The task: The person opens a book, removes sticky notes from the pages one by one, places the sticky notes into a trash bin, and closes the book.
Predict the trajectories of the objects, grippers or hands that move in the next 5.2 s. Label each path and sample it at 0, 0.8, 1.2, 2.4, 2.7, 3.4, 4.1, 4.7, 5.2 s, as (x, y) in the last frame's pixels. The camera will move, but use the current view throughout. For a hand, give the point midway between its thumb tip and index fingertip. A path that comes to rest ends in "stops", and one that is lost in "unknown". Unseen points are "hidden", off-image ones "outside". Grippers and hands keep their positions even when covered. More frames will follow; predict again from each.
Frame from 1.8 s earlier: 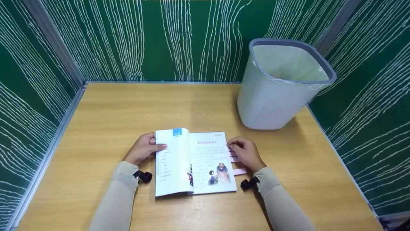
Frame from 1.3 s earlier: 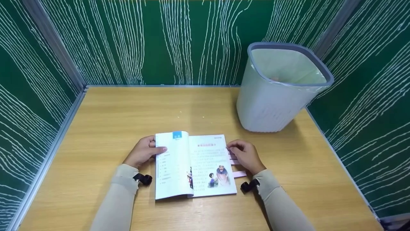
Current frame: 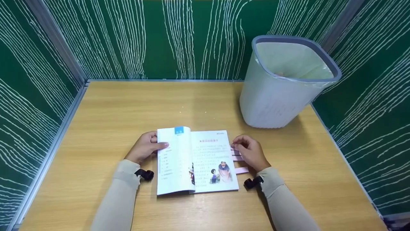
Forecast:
green square sticky note: hidden hidden hidden (205, 167) (205, 167) (205, 167) (205, 167) (211, 163) (212, 160)
left hand: (176, 139) (176, 140) (176, 140) (173, 138) (170, 132) (175, 138) stops
right hand: (242, 142) (242, 143) (241, 143) (204, 168) (201, 172) (204, 171) (211, 163) (220, 159) (223, 155)

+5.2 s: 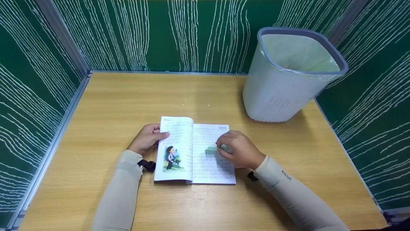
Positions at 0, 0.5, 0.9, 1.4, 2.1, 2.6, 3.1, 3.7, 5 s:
green square sticky note: (216, 151) (216, 147) (215, 146) (219, 142) (223, 137) (226, 129) (230, 120) (239, 110) (275, 75)
right hand: (225, 148) (229, 144) (230, 143) (233, 140) (236, 135) (241, 128) (249, 119) (255, 109) (292, 76)

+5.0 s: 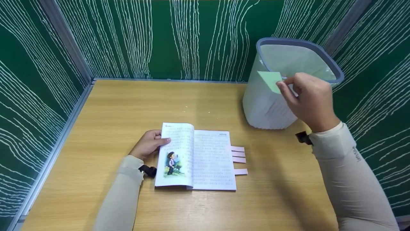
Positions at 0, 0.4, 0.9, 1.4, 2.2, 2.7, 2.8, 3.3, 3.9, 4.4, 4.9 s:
green square sticky note: (272, 81) (279, 72) (286, 67) (293, 61) (294, 69) (291, 70) (291, 70) (289, 72) hidden hidden hidden
right hand: (289, 83) (296, 74) (302, 68) (310, 62) (310, 66) (308, 68) (307, 69) (307, 69) (306, 68) (307, 68) (306, 72)

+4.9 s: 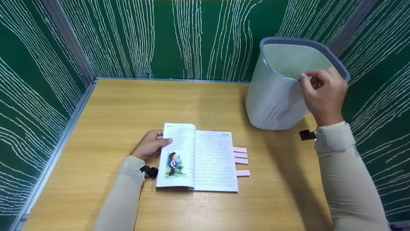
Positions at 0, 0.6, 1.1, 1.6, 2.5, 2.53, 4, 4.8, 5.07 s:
pink sticky tab: (239, 150) (239, 150) (239, 150) (239, 150) (239, 150) (239, 150) (239, 150) (234, 148) (212, 136)
right hand: (311, 73) (277, 101) (254, 127) (244, 136) (236, 148) (236, 148) (245, 153) (243, 153) (233, 154)

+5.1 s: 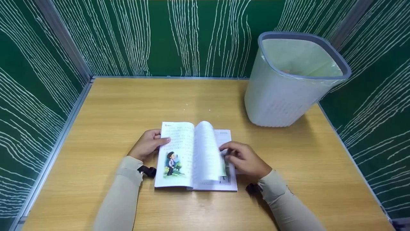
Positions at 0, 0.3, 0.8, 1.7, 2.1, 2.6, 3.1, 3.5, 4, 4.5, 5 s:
pink sticky tab: (210, 135) (180, 120) (158, 135) (160, 136) (171, 129) (230, 130) (234, 137) (233, 137) (233, 142) (233, 138) (238, 131)
left hand: (179, 136) (179, 136) (178, 135) (182, 144) (182, 146) (181, 145) stops
right hand: (232, 153) (210, 159) (197, 164) (194, 156) (200, 152) (224, 142) (233, 149) (236, 144) (244, 138) (247, 138) (253, 132)

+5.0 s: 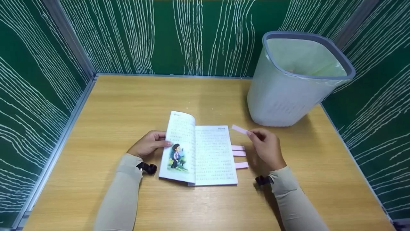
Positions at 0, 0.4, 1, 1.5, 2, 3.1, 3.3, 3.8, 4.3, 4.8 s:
pink sticky tab: (241, 130) (254, 118) (275, 92) (293, 74) (308, 61) hidden hidden hidden hidden hidden
right hand: (256, 131) (270, 120) (293, 95) (311, 77) (323, 62) (326, 58) (317, 66) (269, 111) (247, 138) (245, 143)

